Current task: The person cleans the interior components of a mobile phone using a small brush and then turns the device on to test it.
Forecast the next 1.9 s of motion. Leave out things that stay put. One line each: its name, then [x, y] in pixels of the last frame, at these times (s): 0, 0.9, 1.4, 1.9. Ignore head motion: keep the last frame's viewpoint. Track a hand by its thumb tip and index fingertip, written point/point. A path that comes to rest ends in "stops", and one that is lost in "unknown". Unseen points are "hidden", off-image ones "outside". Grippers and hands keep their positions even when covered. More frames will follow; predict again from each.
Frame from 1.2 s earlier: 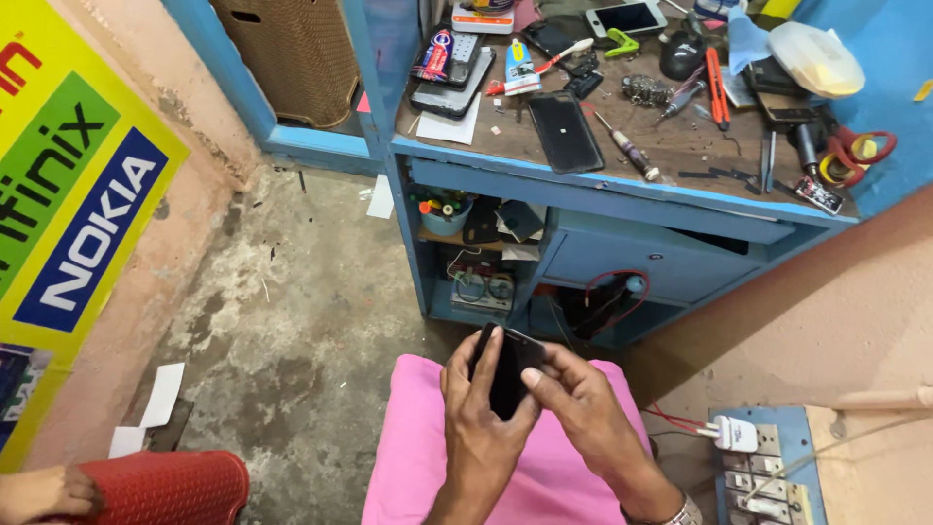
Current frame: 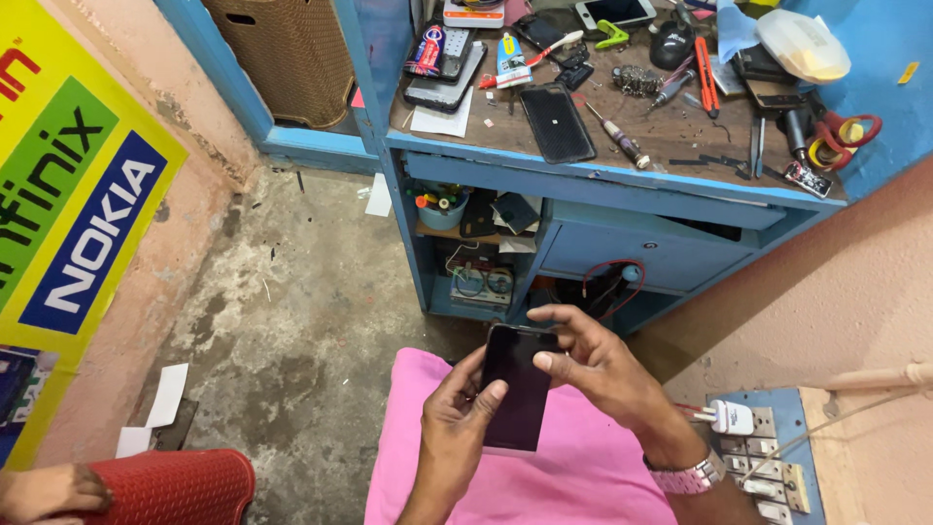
black touchscreen smartphone: [515, 388] [513, 371] [518, 364] [505, 351]
left hand: [503, 383]/[495, 345] [466, 366]/[519, 355] [467, 360]/[523, 345] [458, 347]/[515, 325]
right hand: [540, 362]/[530, 318] [541, 370]/[548, 296] [571, 309]/[578, 274] [557, 369]/[556, 338]

